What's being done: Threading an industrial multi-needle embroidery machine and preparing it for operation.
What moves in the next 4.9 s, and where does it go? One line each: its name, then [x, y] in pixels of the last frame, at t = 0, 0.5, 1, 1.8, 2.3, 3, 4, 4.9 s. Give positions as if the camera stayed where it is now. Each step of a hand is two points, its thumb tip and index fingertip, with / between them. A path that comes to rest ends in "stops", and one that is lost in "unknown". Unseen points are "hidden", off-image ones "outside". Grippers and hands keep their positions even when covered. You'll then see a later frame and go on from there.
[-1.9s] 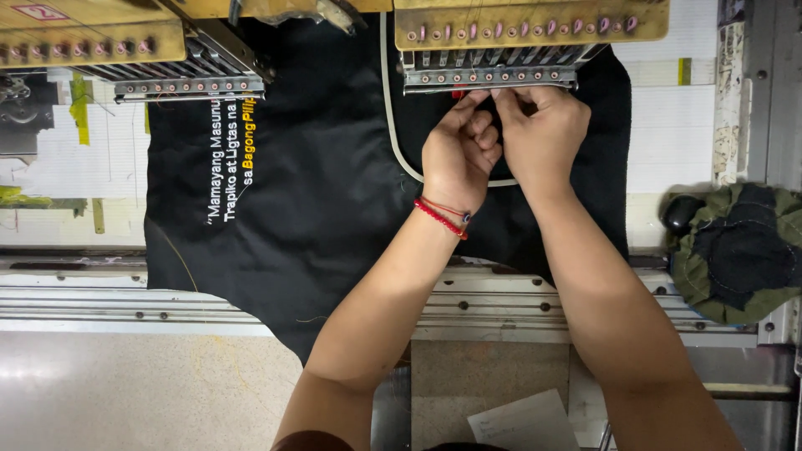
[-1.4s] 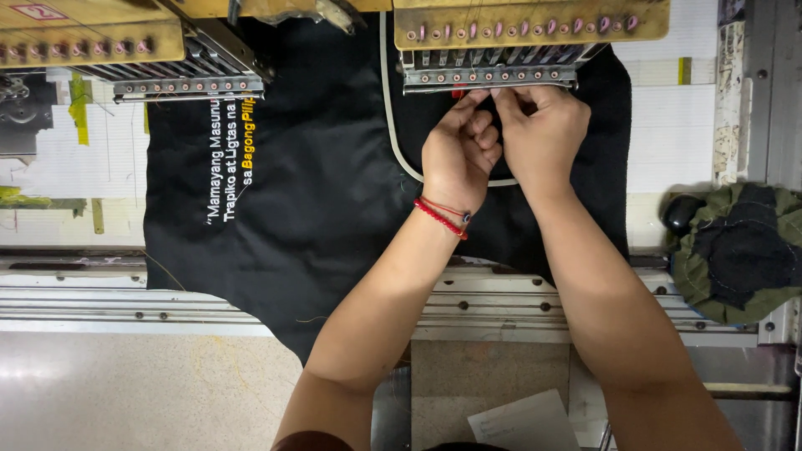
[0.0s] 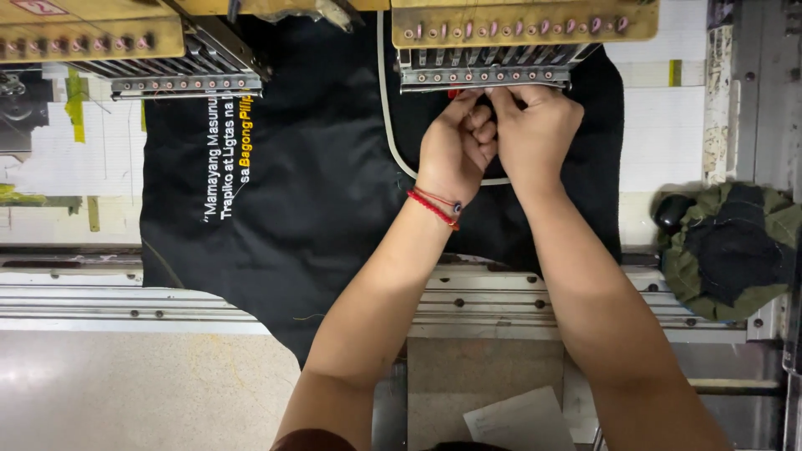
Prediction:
thin embroidery thread: [486, 91] [483, 97] [484, 108] [484, 91] stops
right hand: [499, 80]/[504, 111] [495, 93]/[492, 89] [493, 111]/[490, 102] [493, 87]/[495, 94] stops

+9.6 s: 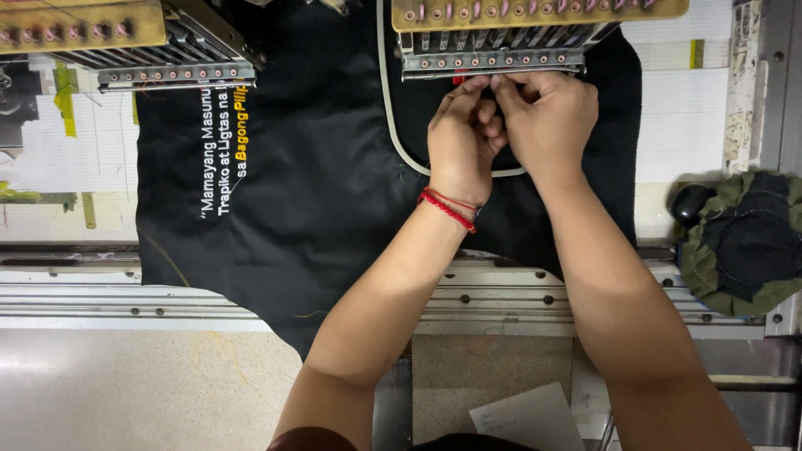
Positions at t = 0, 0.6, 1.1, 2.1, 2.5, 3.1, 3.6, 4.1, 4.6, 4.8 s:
left hand: [476, 91]/[483, 84] [476, 92]/[484, 83] [476, 91]/[483, 84] [475, 91]/[485, 84] [475, 90]/[483, 83] [475, 90]/[484, 83] [476, 88]/[486, 82] [477, 80]/[476, 87] [474, 78]/[474, 98] [475, 77]/[473, 97]

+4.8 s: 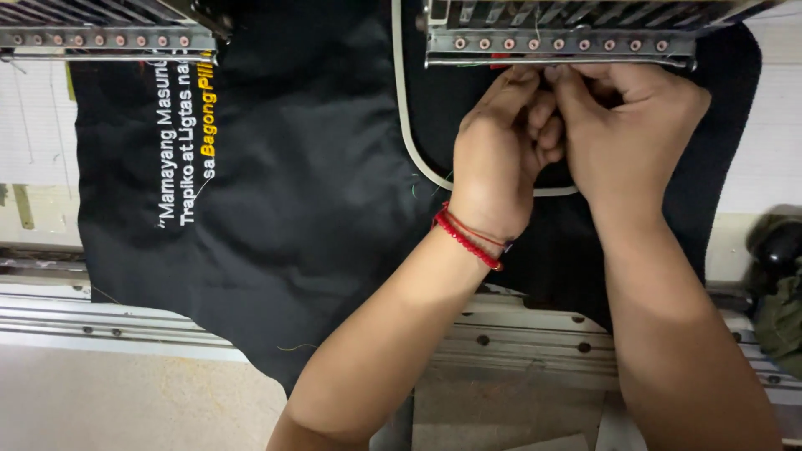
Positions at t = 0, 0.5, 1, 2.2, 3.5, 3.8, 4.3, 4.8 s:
left hand: [533, 74]/[529, 104] [531, 76]/[533, 100] [529, 75]/[530, 99] [529, 76]/[531, 95] [531, 76]/[534, 90] [530, 76]/[532, 95] [531, 76]/[534, 90] [531, 79]/[537, 87]

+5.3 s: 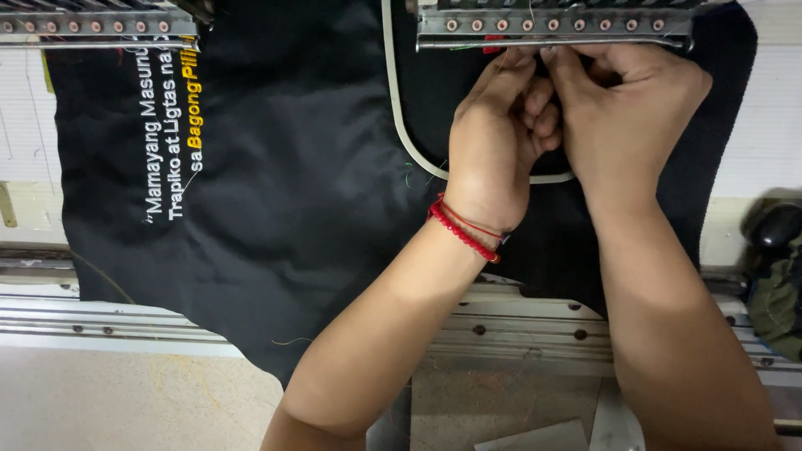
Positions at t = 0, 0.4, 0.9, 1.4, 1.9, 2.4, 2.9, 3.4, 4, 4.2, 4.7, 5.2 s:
left hand: [527, 63]/[530, 78] [530, 67]/[529, 81] [531, 74]/[551, 49] [541, 72]/[562, 45] [519, 76]/[536, 45] [539, 74]/[556, 43] [526, 78]/[540, 44] [521, 78]/[541, 48] [528, 76]/[548, 51] [536, 72]/[558, 51] [528, 75]/[548, 51] [538, 72]/[559, 53]
right hand: [562, 41]/[550, 56] [562, 37]/[567, 83] [560, 41]/[561, 77] [568, 39]/[586, 107] [566, 40]/[563, 79] [564, 38]/[573, 92] [559, 36]/[578, 105] [567, 42]/[559, 71] [563, 42]/[564, 88] [566, 38]/[561, 92] [570, 43]/[569, 93] [563, 38]/[569, 103]

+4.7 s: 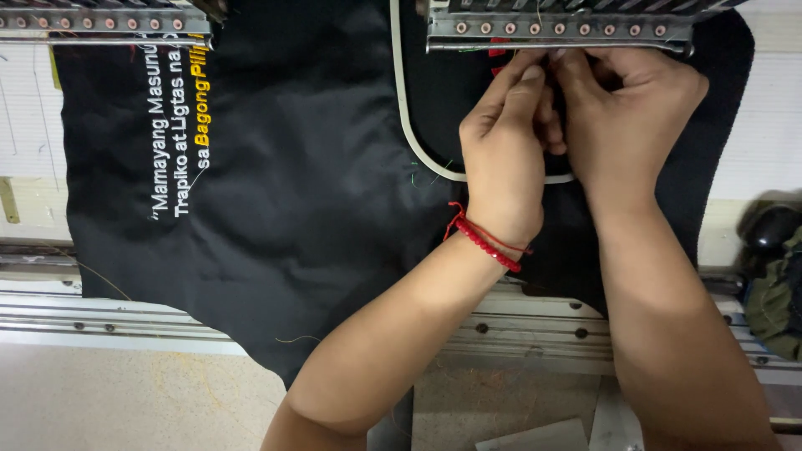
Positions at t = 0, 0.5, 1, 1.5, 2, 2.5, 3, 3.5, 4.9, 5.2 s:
left hand: [532, 76]/[551, 53] [541, 73]/[562, 55] [523, 79]/[544, 52] [524, 76]/[543, 52] [530, 60]/[527, 84] [528, 60]/[533, 77] [527, 65]/[531, 79] [526, 64]/[532, 76] [526, 65]/[535, 69] [530, 68]/[531, 78]
right hand: [572, 45]/[571, 94] [565, 41]/[571, 103] [567, 47]/[589, 105] [564, 44]/[562, 80] [566, 43]/[559, 64] [566, 44]/[558, 62] [560, 43]/[555, 61] [561, 43]/[553, 55] [563, 46]/[558, 70] [563, 45]/[555, 59]

